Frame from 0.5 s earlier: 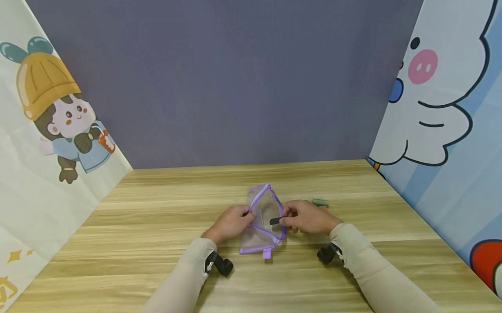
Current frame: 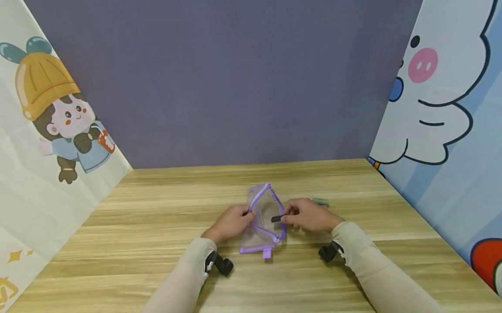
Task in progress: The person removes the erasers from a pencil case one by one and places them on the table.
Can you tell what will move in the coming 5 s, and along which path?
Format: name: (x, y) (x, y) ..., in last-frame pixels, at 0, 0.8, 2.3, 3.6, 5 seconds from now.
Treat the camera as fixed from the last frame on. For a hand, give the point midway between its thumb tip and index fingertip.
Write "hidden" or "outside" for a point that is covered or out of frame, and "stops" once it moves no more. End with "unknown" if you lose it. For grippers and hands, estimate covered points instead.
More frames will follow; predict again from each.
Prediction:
black eraser: (277, 218) (281, 217) (302, 209) (309, 208) (323, 211)
right hand: (285, 221) (290, 219) (311, 210) (319, 209) (333, 211)

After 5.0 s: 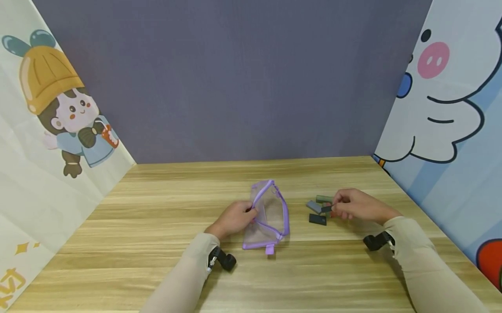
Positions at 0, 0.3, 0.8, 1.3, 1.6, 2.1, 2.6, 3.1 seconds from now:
black eraser: (327, 209) (330, 212) (335, 217) (336, 217) (338, 220) stops
right hand: (337, 208) (342, 212) (345, 218) (344, 218) (344, 216) (346, 211) (343, 203) (342, 201)

